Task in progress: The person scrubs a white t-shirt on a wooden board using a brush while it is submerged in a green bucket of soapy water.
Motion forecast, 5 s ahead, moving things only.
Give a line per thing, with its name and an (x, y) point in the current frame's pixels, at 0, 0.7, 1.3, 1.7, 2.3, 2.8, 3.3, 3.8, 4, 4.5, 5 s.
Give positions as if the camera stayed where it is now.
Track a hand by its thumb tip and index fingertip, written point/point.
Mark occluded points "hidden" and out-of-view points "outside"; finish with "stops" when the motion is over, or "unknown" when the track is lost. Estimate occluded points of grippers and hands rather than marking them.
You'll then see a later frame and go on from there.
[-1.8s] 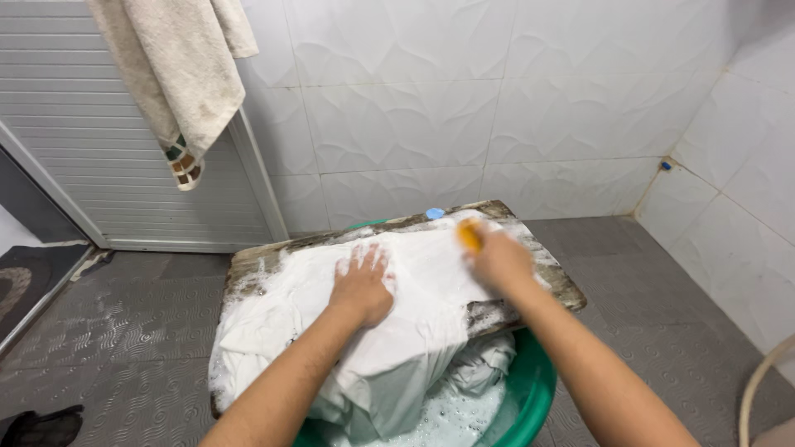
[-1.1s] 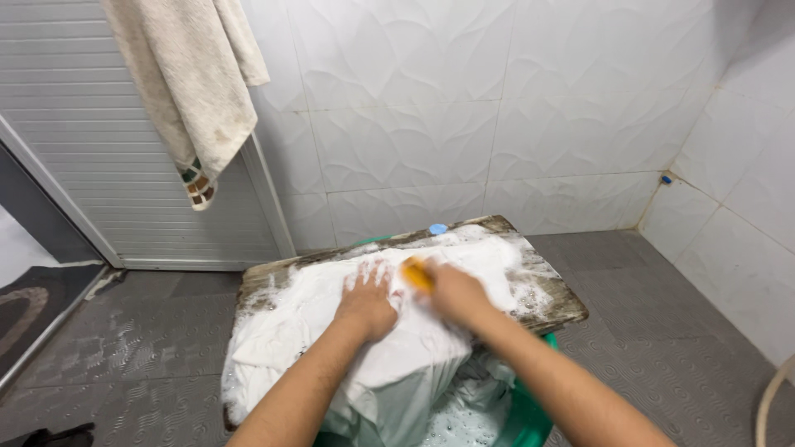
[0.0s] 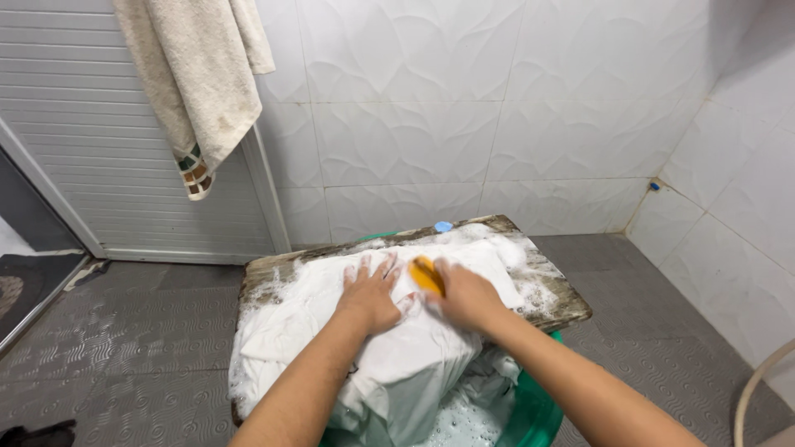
orange scrub brush: (429, 278) (477, 265) (454, 282) (461, 275) (466, 258) (428, 281) (448, 274) (448, 274) (448, 274) (488, 238) (471, 250)
right hand: (434, 294)/(446, 268) (470, 285)/(481, 261) (455, 304)/(460, 277) (456, 297)/(465, 274) (458, 280)/(472, 261) (433, 290)/(443, 265) (474, 237)/(467, 219) (507, 238)/(499, 226) (481, 224)/(488, 225) (482, 257)/(483, 231) (472, 266)/(481, 248)

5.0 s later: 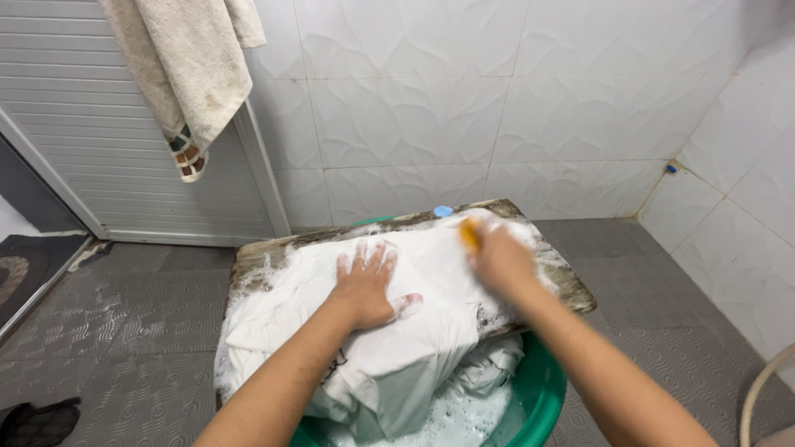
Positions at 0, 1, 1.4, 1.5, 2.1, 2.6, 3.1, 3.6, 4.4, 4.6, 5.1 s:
orange scrub brush: (473, 237) (389, 323) (368, 325) (415, 267) (361, 354) (385, 341) (442, 277) (444, 268) (385, 242) (300, 307) (320, 253)
left hand: (416, 300)/(390, 251) (327, 309)/(327, 281) (309, 327)/(321, 291) (304, 333)/(320, 293) (303, 337)/(321, 291) (303, 333)/(320, 292) (306, 328)/(320, 289) (308, 322)/(319, 287) (281, 306)/(264, 293) (270, 311)/(265, 300) (263, 307)/(259, 297)
right hand: (473, 253)/(484, 234) (395, 349)/(396, 308) (376, 349)/(377, 309) (410, 285)/(424, 264) (379, 361)/(380, 319) (397, 365)/(392, 323) (443, 304)/(450, 273) (441, 287)/(452, 261) (368, 270)/(378, 248) (311, 330)/(314, 298) (319, 272)/(324, 242)

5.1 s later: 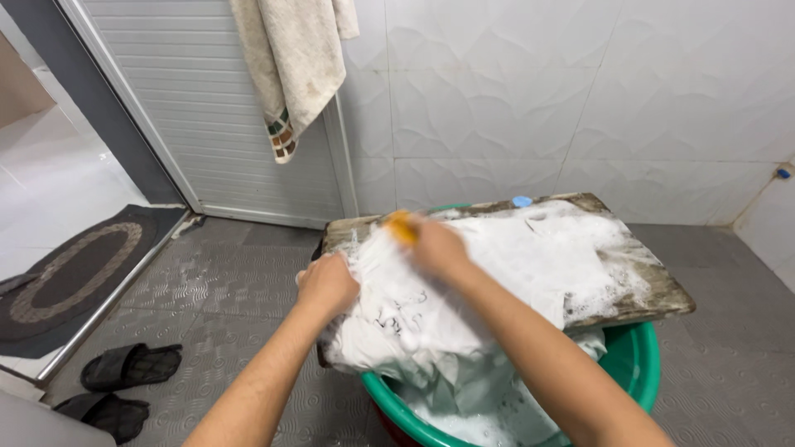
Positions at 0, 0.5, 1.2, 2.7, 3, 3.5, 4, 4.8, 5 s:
orange scrub brush: (404, 230) (437, 227) (498, 259) (546, 217) (560, 221) (537, 243) (455, 297) (415, 293) (451, 243)
left hand: (348, 275)/(344, 267) (347, 277)/(345, 269) (417, 295)/(417, 271) (467, 297)/(458, 262) (468, 297)/(458, 261) (453, 306)/(429, 260) (416, 297)/(421, 263) (371, 281)/(380, 254) (362, 280)/(376, 262)
right hand: (401, 248)/(406, 221) (432, 242)/(445, 223) (499, 279)/(504, 249) (546, 236)/(552, 221) (553, 236)/(572, 221) (529, 261)/(540, 243) (460, 317)/(466, 292) (417, 321)/(421, 284) (446, 260)/(455, 239)

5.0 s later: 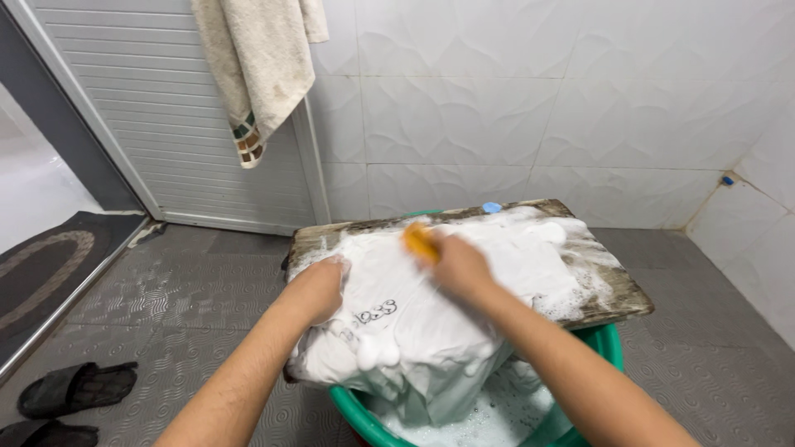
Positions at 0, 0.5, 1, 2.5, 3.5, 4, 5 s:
orange scrub brush: (422, 245) (428, 245) (468, 272) (445, 257) (387, 281) (440, 288) (521, 213)
left hand: (332, 284)/(346, 265) (328, 284)/(344, 266) (387, 290)/(377, 277) (397, 299)/(387, 265) (388, 321)/(350, 270) (420, 303)/(408, 267) (422, 305)/(410, 267)
right hand: (417, 262)/(426, 241) (418, 271)/(429, 252) (468, 296)/(476, 270) (445, 279)/(454, 255) (394, 302)/(404, 279) (457, 304)/(464, 276) (519, 230)/(526, 215)

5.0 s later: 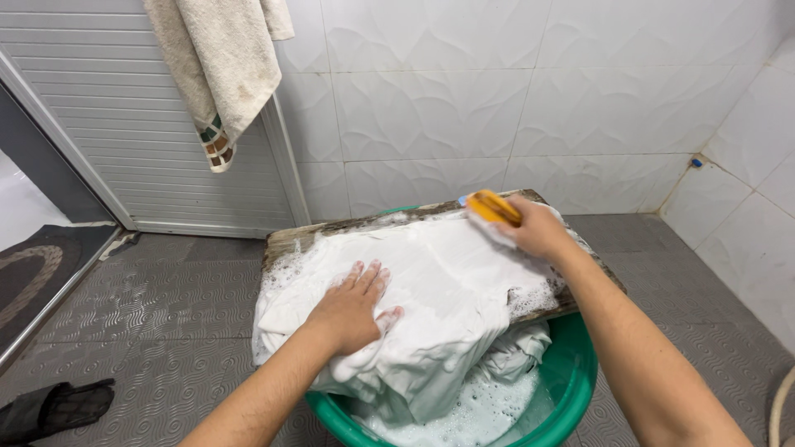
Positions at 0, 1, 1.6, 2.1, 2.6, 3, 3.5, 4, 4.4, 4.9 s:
orange scrub brush: (494, 210) (422, 295) (474, 247) (457, 242) (420, 270) (507, 247) (483, 279) (499, 221) (393, 261) (318, 260)
white printed t-shirt: (410, 302) (410, 302) (410, 309) (409, 308) (410, 309) (409, 308) (413, 310) (417, 315) (425, 327) (432, 325)
left hand: (397, 311)/(384, 272) (390, 318)/(380, 278) (326, 296)/(320, 274) (313, 286)/(303, 269) (311, 263)/(295, 245) (299, 273)/(292, 249) (337, 295)/(338, 263) (465, 368)/(495, 345) (376, 286)/(390, 237) (319, 279)/(317, 228)
right hand: (493, 227)/(500, 211) (437, 309)/(442, 282) (465, 280)/(473, 256) (447, 269)/(461, 252) (421, 288)/(428, 268) (496, 270)/(515, 249) (483, 302)/(492, 274) (489, 238)/(509, 222) (389, 272)/(386, 249) (479, 291)/(426, 278)

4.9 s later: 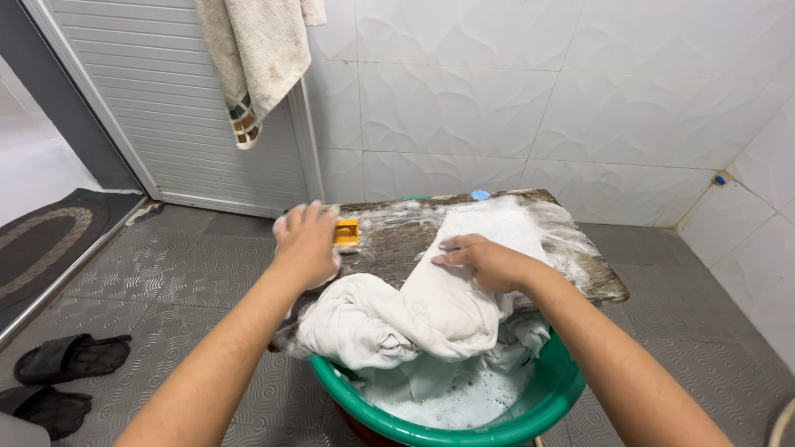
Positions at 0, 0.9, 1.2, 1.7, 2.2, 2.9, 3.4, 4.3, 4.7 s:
orange scrub brush: (333, 233) hidden hidden hidden (322, 230) (322, 230) (322, 230) (322, 230) (308, 226)
white printed t-shirt: (435, 304) (426, 283) (446, 291) (432, 277) (433, 302) (449, 297) (441, 293) (435, 304) (445, 301)
left hand: (332, 251)/(335, 203) (377, 212)/(376, 202) (380, 238)/(361, 221) (340, 208)/(331, 205) (349, 289)/(324, 265) (329, 241)/(346, 229) (333, 226)/(324, 221) (316, 233)/(315, 223) (330, 275)/(321, 260)
right hand: (483, 278)/(433, 262) (517, 281)/(500, 267) (607, 210)/(605, 204) (557, 162)/(567, 160) (518, 258)/(529, 247) (641, 226)/(640, 211) (577, 214)/(577, 212) (441, 195)/(435, 189) (332, 226)/(332, 214)

